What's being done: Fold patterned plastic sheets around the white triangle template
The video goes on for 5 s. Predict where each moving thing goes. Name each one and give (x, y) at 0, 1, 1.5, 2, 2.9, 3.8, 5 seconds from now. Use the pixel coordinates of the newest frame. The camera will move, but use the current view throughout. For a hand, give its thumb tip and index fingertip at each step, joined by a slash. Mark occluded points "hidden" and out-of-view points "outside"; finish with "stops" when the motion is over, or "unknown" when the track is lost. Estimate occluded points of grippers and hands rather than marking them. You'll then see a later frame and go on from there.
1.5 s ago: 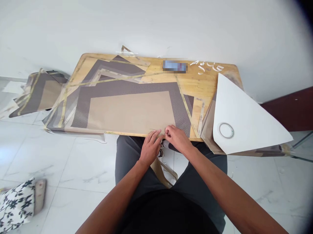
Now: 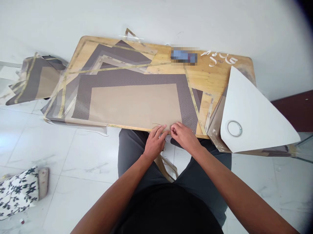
white tape backing strip: hidden hidden (175, 128) (175, 130) (174, 130) hidden (193, 130)
right hand: (173, 131)/(172, 132) (174, 131)/(173, 132) (178, 128)/(175, 128) (173, 130)/(175, 130) (174, 131)/(173, 131) (173, 130)/(173, 130) (197, 131)/(198, 133)

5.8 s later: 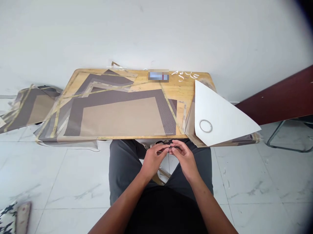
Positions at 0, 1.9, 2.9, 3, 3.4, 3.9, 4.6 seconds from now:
white triangle template: (219, 116) (219, 116) (216, 117) (215, 115) (171, 100) (115, 107) (120, 112)
thin white tape roll: (206, 126) (206, 126) (209, 127) (209, 127) (221, 128) (207, 132) (207, 132)
white tape backing strip: (170, 147) (189, 84) hidden hidden hidden hidden hidden
left hand: (169, 150)/(172, 146) (141, 140)/(144, 137) (200, 126)/(196, 125) (203, 125)/(199, 125) (158, 126)/(156, 121) (107, 129)/(108, 129) (114, 143)/(117, 135)
right hand: (173, 148)/(173, 142) (186, 85)/(189, 80) (209, 136)/(205, 133) (212, 137)/(208, 133) (218, 138)/(214, 134) (185, 139)/(182, 139) (181, 129)/(178, 132)

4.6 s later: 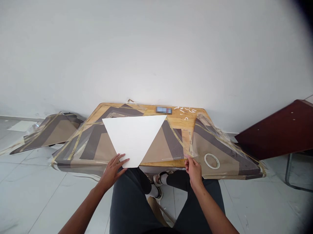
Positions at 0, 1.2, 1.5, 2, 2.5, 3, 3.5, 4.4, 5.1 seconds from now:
white triangle template: (133, 138) (157, 136) stops
brown and beige patterned plastic sheet: (137, 143) (158, 145) (159, 145) (158, 145) (160, 146) (158, 145) (157, 145) (157, 144) (160, 146)
left hand: (126, 168)/(129, 160) (153, 165)/(155, 156) (154, 163)/(156, 154) (153, 164)/(156, 155) (153, 165)/(156, 156) (153, 164)/(157, 155) stops
right hand: (188, 156)/(185, 159) (186, 163)/(187, 163) (165, 160)/(166, 154) (166, 163)/(166, 155) (166, 165)/(166, 157) (166, 164)/(167, 156) (166, 164)/(166, 156) (166, 159)/(166, 153) (165, 161)/(166, 155)

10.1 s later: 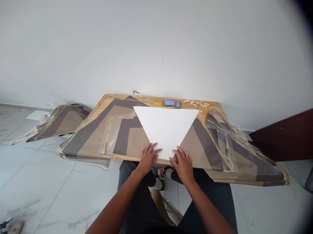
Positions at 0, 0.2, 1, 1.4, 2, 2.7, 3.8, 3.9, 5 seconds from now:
left hand: (156, 155)/(162, 150) (156, 156)/(162, 150) (157, 157)/(163, 151) (157, 158)/(163, 152) (158, 157)/(164, 153) (161, 161)/(166, 157) (163, 157)/(165, 157) (164, 155)/(164, 157) (163, 151)/(162, 154)
right hand: (172, 158)/(173, 151) (172, 158)/(173, 151) (173, 159)/(174, 153) (173, 159)/(175, 153) (173, 160)/(175, 153) (173, 164)/(173, 159) (175, 159)/(174, 160) (175, 157)/(175, 159) (175, 152)/(176, 154)

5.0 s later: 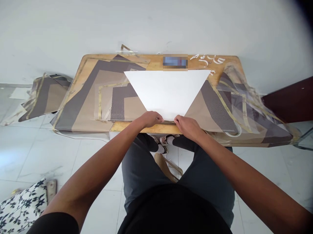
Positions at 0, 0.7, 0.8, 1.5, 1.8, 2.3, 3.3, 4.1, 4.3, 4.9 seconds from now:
white triangle template: (167, 93) (167, 94) (167, 94) (167, 93) (167, 93) (166, 93) (167, 97) (166, 97) (165, 97) (161, 97)
brown and beige patterned plastic sheet: (168, 103) (168, 105) (168, 105) (168, 104) (168, 104) (168, 104) (168, 106) (167, 107) (167, 107) (163, 109)
left hand: (162, 121)/(161, 124) (163, 128)/(164, 127) (162, 127)/(163, 127) (162, 125)/(162, 126) (161, 124)/(162, 125) (161, 124)/(162, 126) (161, 132)/(164, 128) (159, 129)/(163, 122) (159, 129)/(163, 121) (156, 129)/(159, 117)
right hand: (176, 121)/(177, 123) (176, 127)/(175, 128) (176, 127)/(175, 128) (175, 126)/(173, 126) (174, 124)/(173, 125) (174, 125)/(173, 125) (174, 132)/(171, 131) (173, 130)/(173, 119) (173, 130)/(172, 119) (162, 129)/(161, 110)

